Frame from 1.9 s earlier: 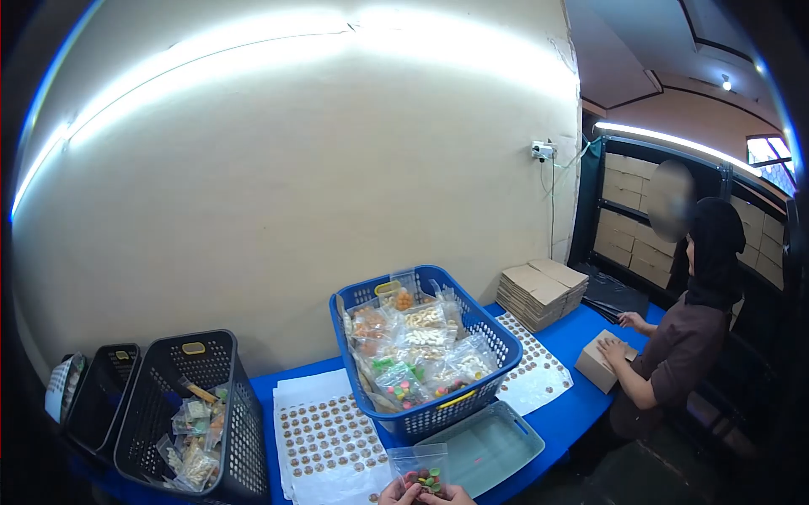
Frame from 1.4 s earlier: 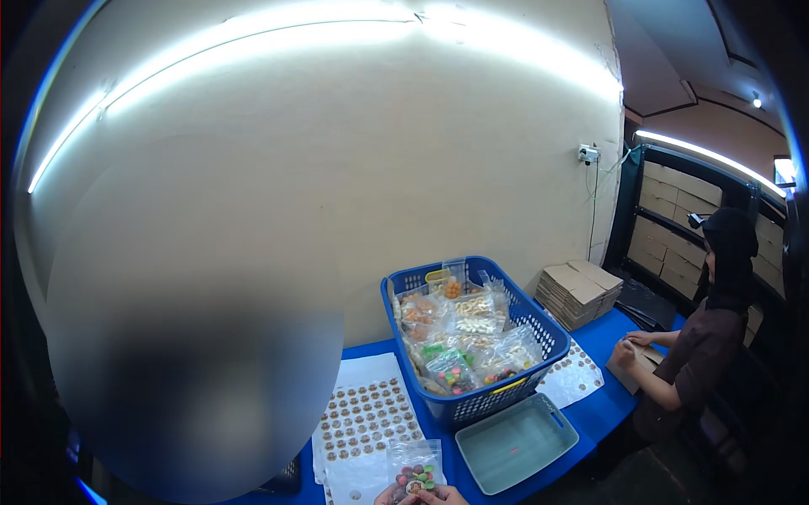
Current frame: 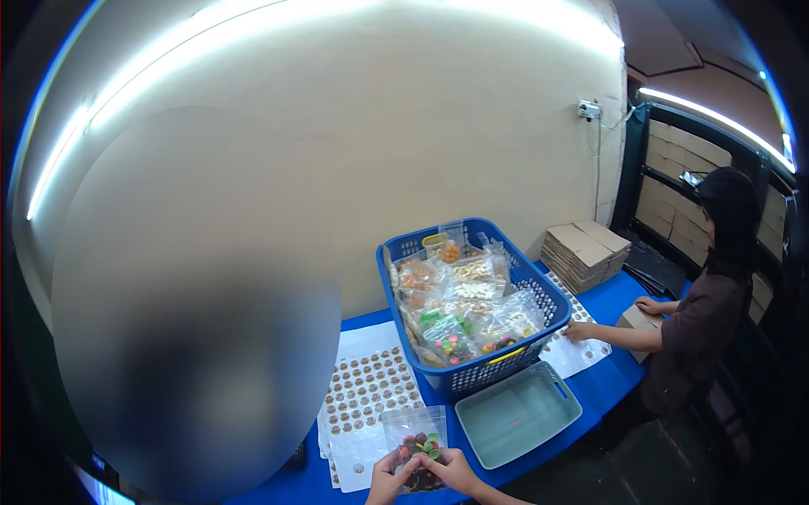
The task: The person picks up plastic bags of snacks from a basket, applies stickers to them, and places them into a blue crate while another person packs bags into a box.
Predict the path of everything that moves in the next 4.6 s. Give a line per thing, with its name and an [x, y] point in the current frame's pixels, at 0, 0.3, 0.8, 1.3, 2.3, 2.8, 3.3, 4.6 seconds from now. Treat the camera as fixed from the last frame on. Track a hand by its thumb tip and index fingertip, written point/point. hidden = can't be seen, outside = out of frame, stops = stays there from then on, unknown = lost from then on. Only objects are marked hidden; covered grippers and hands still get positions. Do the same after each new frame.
clear bag of multicolored snacks: [417, 449] [462, 428] [544, 419] [490, 431] [466, 447] [498, 425] [401, 434] [500, 394]
left hand: [416, 461]/[417, 447] [467, 431]/[470, 423] [556, 394]/[560, 388] [522, 405]/[520, 405] [511, 416]/[512, 418] [532, 403]/[525, 405] [387, 404]/[397, 409] [530, 415]/[524, 423]
right hand: [422, 456]/[418, 463] [480, 435]/[471, 438] [559, 424]/[557, 416] [533, 401]/[535, 404] [525, 436]/[523, 429] [541, 413]/[547, 413] [517, 440]/[522, 440] [538, 411]/[529, 416]

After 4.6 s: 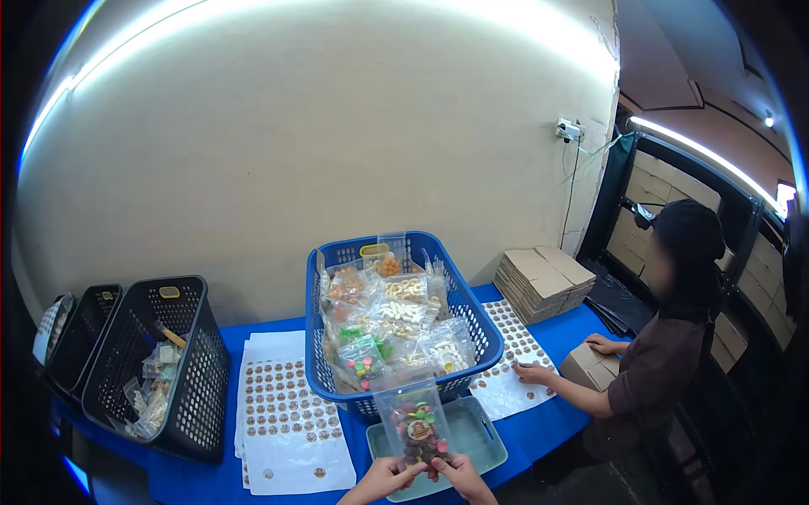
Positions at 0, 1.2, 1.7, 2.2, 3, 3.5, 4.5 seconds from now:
clear bag of multicolored snacks: [415, 427] [398, 380] [414, 363] stops
left hand: [420, 466]/[417, 472] [394, 423]/[399, 429] [327, 414]/[320, 385] [138, 394]/[139, 379] [178, 348]/[175, 343] [190, 363]/[185, 350] [187, 350]/[187, 350]
right hand: [433, 462]/[424, 465] [457, 463]/[442, 467] [449, 468]/[451, 481] [301, 453]/[310, 461] outside/[322, 493] [282, 504]/[309, 489] unknown

